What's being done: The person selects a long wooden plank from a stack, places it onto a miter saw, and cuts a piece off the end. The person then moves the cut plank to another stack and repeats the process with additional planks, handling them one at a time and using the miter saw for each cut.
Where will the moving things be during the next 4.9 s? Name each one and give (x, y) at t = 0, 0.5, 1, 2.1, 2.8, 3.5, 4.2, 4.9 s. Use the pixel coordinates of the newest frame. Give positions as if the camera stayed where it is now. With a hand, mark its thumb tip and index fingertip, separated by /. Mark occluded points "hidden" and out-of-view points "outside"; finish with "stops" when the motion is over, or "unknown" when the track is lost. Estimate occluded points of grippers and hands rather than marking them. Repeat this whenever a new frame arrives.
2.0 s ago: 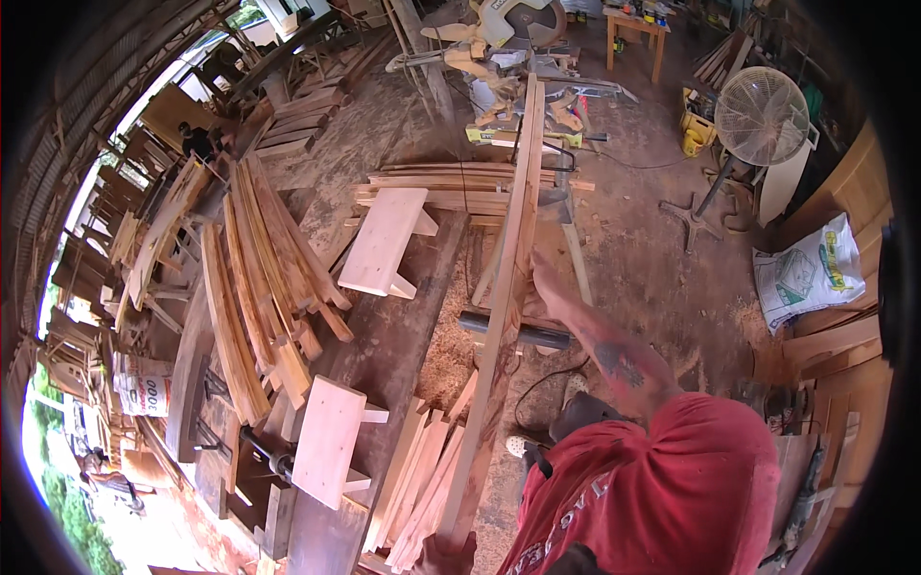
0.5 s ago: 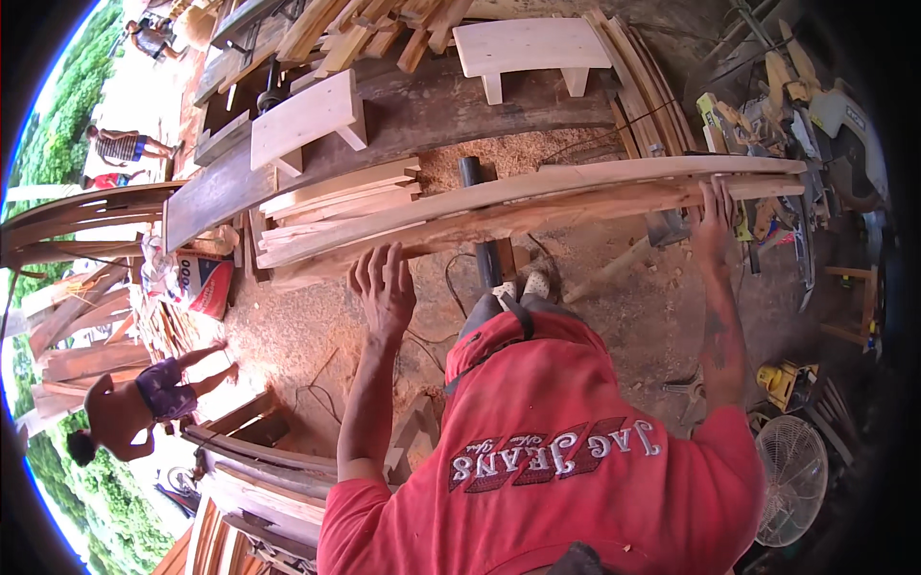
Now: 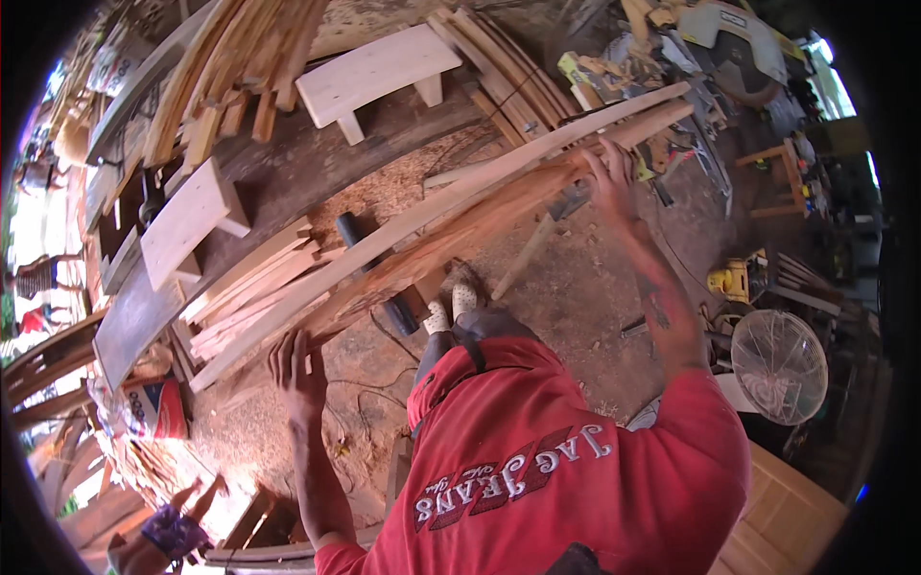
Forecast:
pair of long wooden planks: (439, 237) (506, 176) (569, 139) (584, 131) (580, 125) (561, 132) (566, 132) (573, 130)
left hand: (315, 341)/(304, 326) (460, 251)/(439, 203) (525, 189)/(502, 151) (542, 169)/(524, 126) (524, 137)/(493, 151) (436, 213)/(414, 176) (458, 207)/(429, 172) (459, 217)/(415, 167)
right hand: (586, 174)/(588, 149) (575, 158)/(570, 120) (663, 120)/(688, 93) (663, 105)/(669, 87) (666, 112)/(674, 89) (664, 105)/(670, 85) stops

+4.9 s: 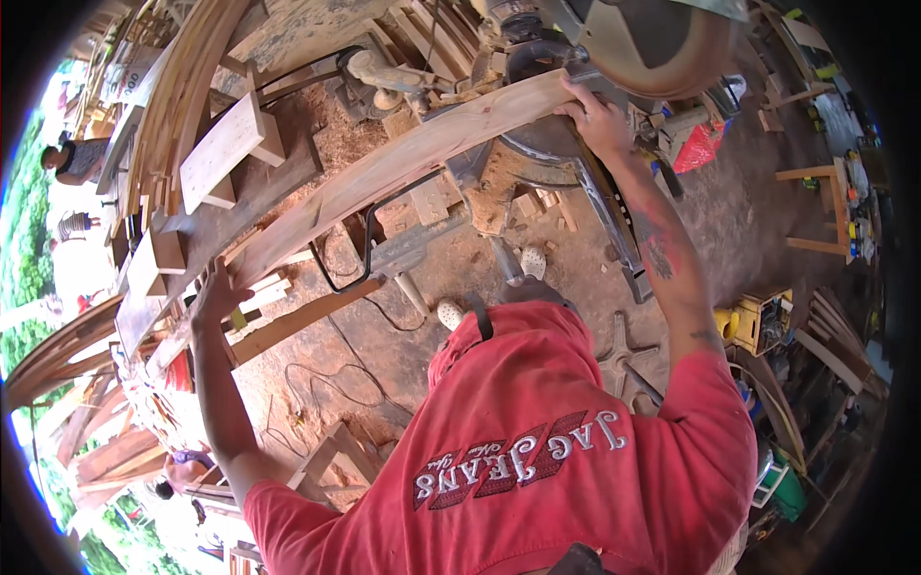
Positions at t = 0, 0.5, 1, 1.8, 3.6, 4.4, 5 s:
miter saw head with green handle: (655, 29) (655, 29) (664, 17) (644, 39) (589, 61) outside outside
left hand: (253, 295)/(224, 257) (445, 157)/(407, 126) (447, 153)/(416, 133) (439, 161)/(408, 143) (442, 165)/(412, 143) (445, 155)/(410, 139) (434, 158)/(399, 138)
right hand: (559, 105)/(563, 80) (829, 152)/(832, 109) unknown

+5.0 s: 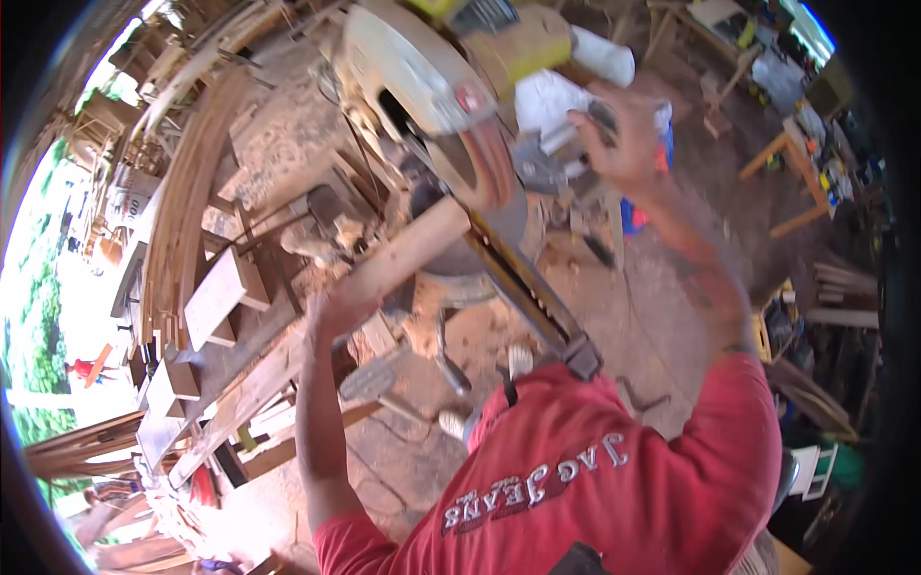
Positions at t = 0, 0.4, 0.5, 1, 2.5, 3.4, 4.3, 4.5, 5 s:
pair of long wooden planks: (299, 345) (307, 337) (327, 317) (323, 321) outside (558, 541) (517, 388) (509, 358) (496, 317)
right hand: (568, 124)/(583, 90) (459, 215)/(463, 197) (464, 219)/(470, 206) (602, 294)/(616, 289) (455, 573)/(479, 558) outside (557, 401)/(560, 411) (537, 360)/(548, 367) (604, 400)/(608, 402)

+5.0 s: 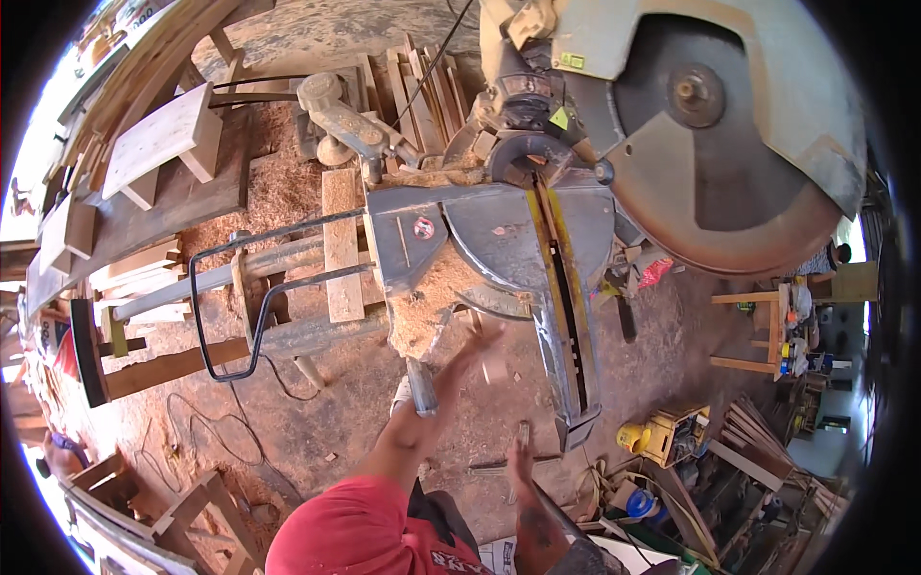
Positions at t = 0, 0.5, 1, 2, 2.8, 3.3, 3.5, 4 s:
light brown wooden plank: hidden hidden hidden (139, 63) (139, 63) (139, 63) (139, 56) (82, 80)
left hand: (526, 337)/(511, 340) (365, 446)/(347, 444) (334, 472)/(330, 476) (168, 441)/(179, 438) (46, 254)/(48, 249) (83, 163)/(79, 148) (98, 151)/(92, 145) (42, 167)/(48, 168)
right hand: (520, 443)/(519, 445) (466, 472)/(466, 477) (466, 486)/(476, 482) (95, 404)/(95, 376) (131, 293)/(139, 265) (134, 307)/(139, 290) (136, 319)/(142, 305) (70, 183)/(82, 167)

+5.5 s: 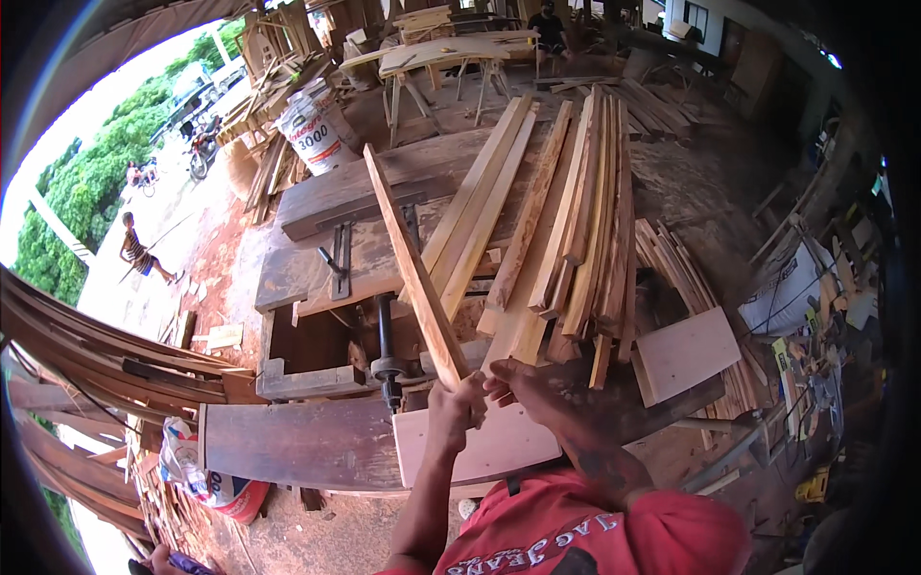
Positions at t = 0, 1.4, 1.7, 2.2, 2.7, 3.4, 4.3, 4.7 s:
light brown wooden plank: (410, 266) (373, 233) (369, 216) (369, 238) (379, 245) stops
rough-edged reddish wooden plank: (532, 201) (532, 201) (532, 201) (532, 201) (533, 193) (512, 283) (492, 267) (387, 225)
left hand: (474, 374)/(478, 382) (353, 298)/(387, 293) (341, 274)/(375, 252) (360, 368)/(348, 373) (510, 287)/(484, 279) (469, 388)/(507, 393) (500, 475)/(482, 465) (405, 363)/(383, 361)
right hand: (496, 360)/(488, 369) (554, 366)/(547, 371) (558, 347)/(549, 355) (567, 389)/(559, 393) (599, 420)/(593, 421) (526, 292)/(498, 305) (471, 335)/(460, 337) (526, 349)/(544, 316)

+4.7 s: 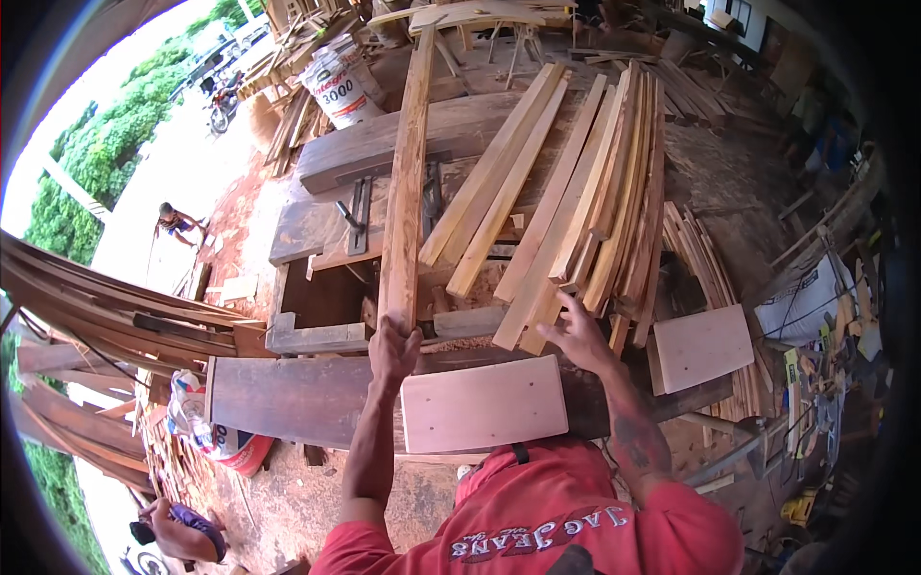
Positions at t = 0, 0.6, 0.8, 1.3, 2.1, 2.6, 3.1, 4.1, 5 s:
knotty wooden plank with bark edge: (648, 201) (648, 201) (648, 201) (663, 208) (688, 281) (698, 363) (640, 363) (370, 314) (375, 211)
left hand: (417, 329)/(395, 325) (397, 309)/(370, 293) (379, 283)/(363, 277) (370, 255)/(377, 263) (528, 241)/(499, 218) (674, 394)/(664, 398) (617, 417)/(618, 395) (410, 469)/(378, 440) (342, 269)/(351, 270)
right hand: (542, 325)/(563, 293) (646, 351)/(660, 341) (638, 290)/(661, 294) (602, 289)/(630, 285) (638, 336)/(611, 321) (668, 436)/(630, 415) (660, 323)/(630, 320) (377, 298)/(374, 304) (549, 400)/(545, 393)

